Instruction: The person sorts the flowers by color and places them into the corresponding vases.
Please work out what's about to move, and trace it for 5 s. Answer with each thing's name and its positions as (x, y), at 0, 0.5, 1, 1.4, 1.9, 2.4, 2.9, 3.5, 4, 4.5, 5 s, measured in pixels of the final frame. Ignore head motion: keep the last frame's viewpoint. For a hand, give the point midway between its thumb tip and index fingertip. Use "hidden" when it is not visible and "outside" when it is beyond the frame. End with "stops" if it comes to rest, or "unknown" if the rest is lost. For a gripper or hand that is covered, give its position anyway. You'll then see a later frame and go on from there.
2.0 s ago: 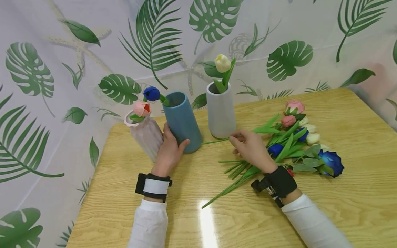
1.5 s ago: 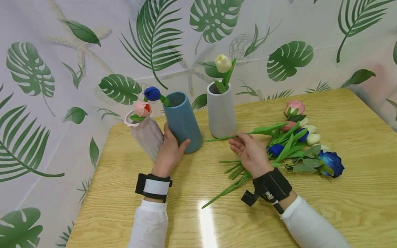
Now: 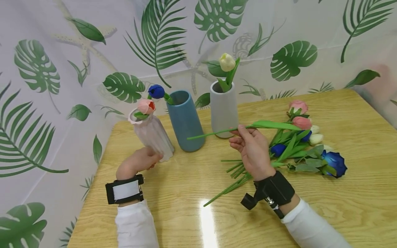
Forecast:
pink tulip: (257, 125) (255, 136) (232, 144) (203, 121) (173, 92) (158, 91) (152, 98) stops
left hand: (169, 157) (160, 137) (161, 135) (161, 136) (161, 136) (161, 136) (160, 137) (164, 146) (167, 152) stops
right hand: (242, 126) (221, 132) (197, 129) (177, 117) (160, 108) (159, 118) (165, 135) (214, 156) (227, 158) (225, 151) (230, 145)

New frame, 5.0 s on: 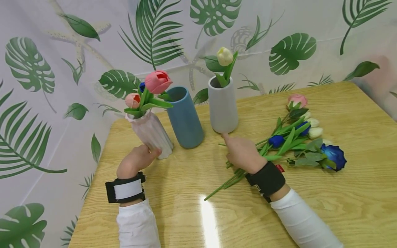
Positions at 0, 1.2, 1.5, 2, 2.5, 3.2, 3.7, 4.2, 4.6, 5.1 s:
white tulip: (283, 147) (285, 132) (280, 132) (266, 138) (251, 136) (253, 140) (246, 135) (273, 123) (254, 160) (250, 124)
left hand: (166, 148) (167, 148) (167, 148) (167, 148) (167, 149) (166, 148) (175, 156) (195, 158) (198, 157) (221, 121)
right hand: (229, 141) (241, 121) (236, 117) (228, 131) (212, 141) (226, 139) (225, 136) (233, 124) (230, 121) (233, 98)

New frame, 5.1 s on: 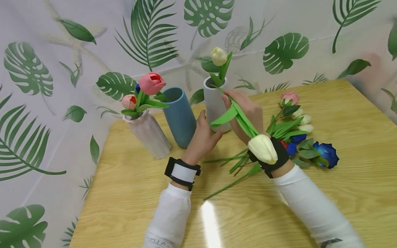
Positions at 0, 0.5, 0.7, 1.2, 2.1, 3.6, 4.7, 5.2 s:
white tulip: (244, 123) (224, 79) (215, 70) (204, 82) stops
left hand: (217, 120) (221, 110) (221, 110) (221, 110) (220, 112) (219, 125) (215, 128) (215, 129)
right hand: (228, 97) (218, 82) (216, 84) (222, 91) (244, 148) (244, 153) stops

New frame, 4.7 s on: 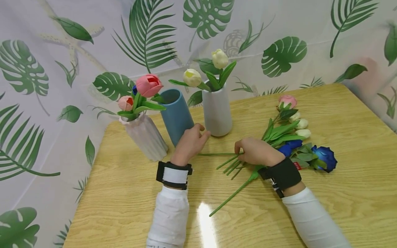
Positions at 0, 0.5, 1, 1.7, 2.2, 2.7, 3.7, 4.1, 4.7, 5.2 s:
blue tulip: (274, 147) (273, 148) (273, 149) (265, 149) (253, 136) (247, 122) (236, 127) (235, 128) (223, 136) (221, 142)
left hand: (213, 130) (213, 131) (213, 132) (213, 131) (213, 132) (213, 133) (214, 134) (213, 134) (206, 138) (178, 152)
right hand: (239, 154) (240, 156) (242, 153) (245, 151) (244, 136) (244, 126) (239, 121) (239, 121) (227, 134) (220, 139)

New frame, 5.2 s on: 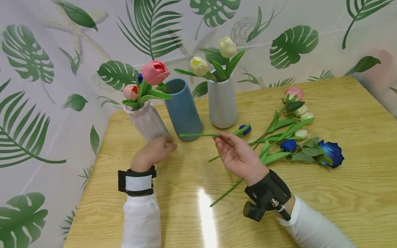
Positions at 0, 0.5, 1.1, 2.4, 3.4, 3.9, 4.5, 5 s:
blue tulip: (226, 135) (235, 131) (252, 131) (241, 99) (169, 86) stops
left hand: (182, 144) (160, 138) (157, 125) (187, 117) (187, 118) (188, 118) (187, 121) (186, 123)
right hand: (225, 132) (227, 128) (220, 125) (203, 94) (198, 112) (210, 132) (239, 131) (261, 135)

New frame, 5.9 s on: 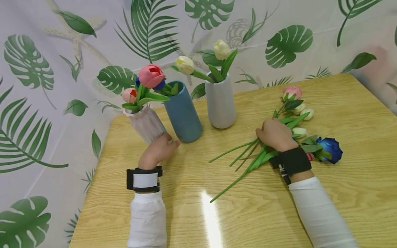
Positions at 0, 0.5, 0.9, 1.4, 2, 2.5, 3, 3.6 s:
pink rose: (277, 115) (274, 116) (271, 111) (264, 102) (249, 112) (248, 111) (241, 115) (218, 123)
left hand: (184, 141) (180, 141) (175, 145) (168, 142) (158, 140) (155, 130) stops
right hand: (263, 134) (262, 135) (261, 128) (262, 114) (250, 116) (248, 110) (227, 115) (194, 116)

